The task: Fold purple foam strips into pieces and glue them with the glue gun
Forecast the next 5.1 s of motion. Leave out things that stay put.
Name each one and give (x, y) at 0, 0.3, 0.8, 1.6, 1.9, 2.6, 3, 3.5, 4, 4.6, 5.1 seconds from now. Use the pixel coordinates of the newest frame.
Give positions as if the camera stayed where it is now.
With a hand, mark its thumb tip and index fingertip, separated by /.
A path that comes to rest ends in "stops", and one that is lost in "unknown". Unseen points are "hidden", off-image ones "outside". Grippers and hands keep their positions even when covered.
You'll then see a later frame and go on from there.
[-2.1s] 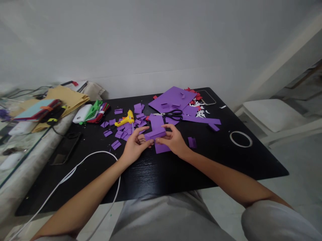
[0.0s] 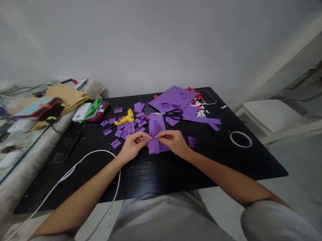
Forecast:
folded purple foam strip: (153, 137) (154, 137) (154, 137) (154, 139) (153, 136) (152, 132) (153, 132) (153, 139) (157, 142) (158, 140) (156, 136)
left hand: (150, 140)/(151, 140) (153, 141)/(150, 141) (154, 140)/(152, 139) (149, 138)/(152, 136) (151, 141)/(152, 136) (150, 140)/(150, 139) (150, 138)/(148, 136) (149, 142)/(152, 137) (151, 144)/(153, 140) (153, 145)/(154, 144) (154, 144)/(152, 143)
right hand: (158, 139)/(156, 138) (155, 140)/(157, 138) (154, 141)/(158, 134) (156, 139)/(153, 135) (155, 142)/(154, 137) (155, 141)/(156, 138) (154, 140)/(158, 138) (159, 136)/(157, 136) (155, 140)/(161, 130) (155, 140)/(161, 132) (155, 140)/(160, 133)

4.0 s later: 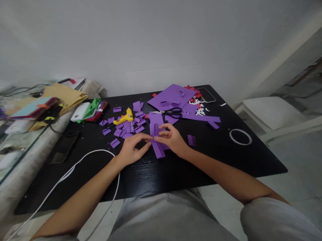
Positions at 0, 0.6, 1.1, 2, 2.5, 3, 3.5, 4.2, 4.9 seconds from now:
folded purple foam strip: (156, 141) (157, 139) (155, 135) (154, 131) (154, 131) (151, 132) (151, 139) (154, 142) (154, 144)
left hand: (150, 143)/(153, 139) (152, 144)/(153, 143) (153, 143)/(151, 142) (152, 137)/(148, 136) (151, 138)/(146, 133) (151, 139)/(147, 128) (151, 138)/(149, 136) (152, 139)/(151, 141) (153, 139)/(152, 138)
right hand: (154, 139)/(160, 129) (154, 139)/(160, 131) (154, 139)/(159, 132) (153, 140)/(158, 135) (154, 140)/(160, 132) (154, 140)/(157, 136) (156, 136)/(154, 134) (155, 136)/(155, 135) (155, 138)/(154, 139)

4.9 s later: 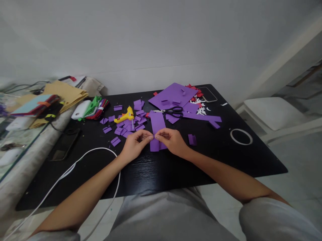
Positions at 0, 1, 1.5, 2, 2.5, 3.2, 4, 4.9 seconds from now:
right hand: (155, 137)/(155, 138) (155, 138)/(152, 133) (156, 137)/(154, 131) (156, 139)/(153, 133) (157, 138)/(154, 134) (153, 138)/(155, 134) (153, 138)/(157, 133) (153, 138)/(157, 138)

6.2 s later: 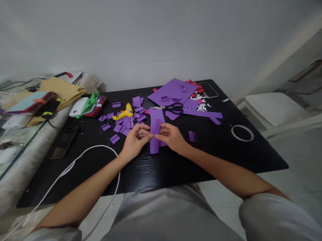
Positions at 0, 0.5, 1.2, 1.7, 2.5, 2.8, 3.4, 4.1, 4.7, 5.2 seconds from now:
left hand: (153, 135)/(149, 129) (154, 134)/(150, 131) (152, 132)/(146, 128) (154, 137)/(152, 129) (152, 136)/(152, 136) (153, 135)/(152, 136) (153, 135)/(152, 136) (151, 133)/(150, 135) (151, 132)/(150, 134) (154, 134)/(154, 136)
right hand: (153, 137)/(156, 129) (153, 137)/(157, 131) (154, 136)/(157, 129) (154, 137)/(153, 130) (154, 135)/(154, 136) (154, 134)/(154, 135) (154, 135)/(155, 137) (155, 133)/(156, 135) (154, 135)/(156, 135) (155, 134)/(157, 137)

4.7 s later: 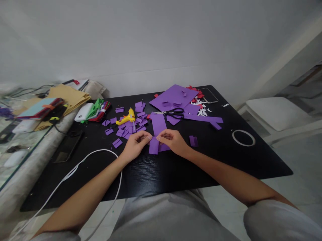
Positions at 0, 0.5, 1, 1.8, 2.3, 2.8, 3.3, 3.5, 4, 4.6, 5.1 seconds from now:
folded purple foam strip: (154, 145) (156, 147) (158, 141) (164, 137) (165, 135) (163, 133) (164, 126) (165, 125) (168, 122) (165, 117) (162, 128)
black-handled scissors: (172, 112) (172, 112) (172, 112) (178, 104) (158, 115) (161, 123) (151, 121) (146, 122) (150, 123) (151, 126) (152, 126)
left hand: (153, 137)/(152, 139) (156, 139)/(156, 140) (157, 123)/(157, 130) (179, 106)/(181, 101) (157, 120)/(162, 112) (152, 131)/(154, 133) (156, 135)/(148, 130) (154, 134)/(144, 130) (153, 139)/(150, 126) (153, 137)/(150, 131) (157, 137)/(150, 126)
right hand: (156, 139)/(158, 139) (157, 139)/(159, 142) (159, 134)/(158, 136) (166, 128)/(163, 130) (166, 123)/(162, 128) (156, 125)/(155, 125) (168, 118)/(161, 121) (168, 119)/(163, 120) (172, 119)/(170, 118) (169, 122)/(170, 116) (162, 135)/(164, 129)

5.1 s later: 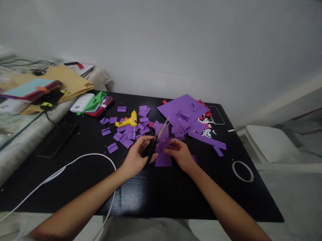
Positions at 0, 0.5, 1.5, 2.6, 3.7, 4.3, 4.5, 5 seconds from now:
folded purple foam strip: (165, 143) (165, 151) (169, 139) (168, 139) (168, 139) (168, 139) (168, 139) (171, 142)
black-handled scissors: (155, 140) (158, 145) (148, 135) (151, 147) (151, 146) (151, 146) (151, 146) (143, 133)
left hand: (159, 154)/(154, 139) (156, 153)/(154, 141) (151, 150)/(146, 135) (143, 152)/(148, 143) (143, 150)/(147, 145) (141, 150)/(147, 145) (141, 150)/(146, 145) (144, 143)/(141, 135)
right hand: (164, 151)/(167, 144) (162, 155)/(165, 151) (170, 144)/(170, 143) (171, 145)/(171, 143) stops

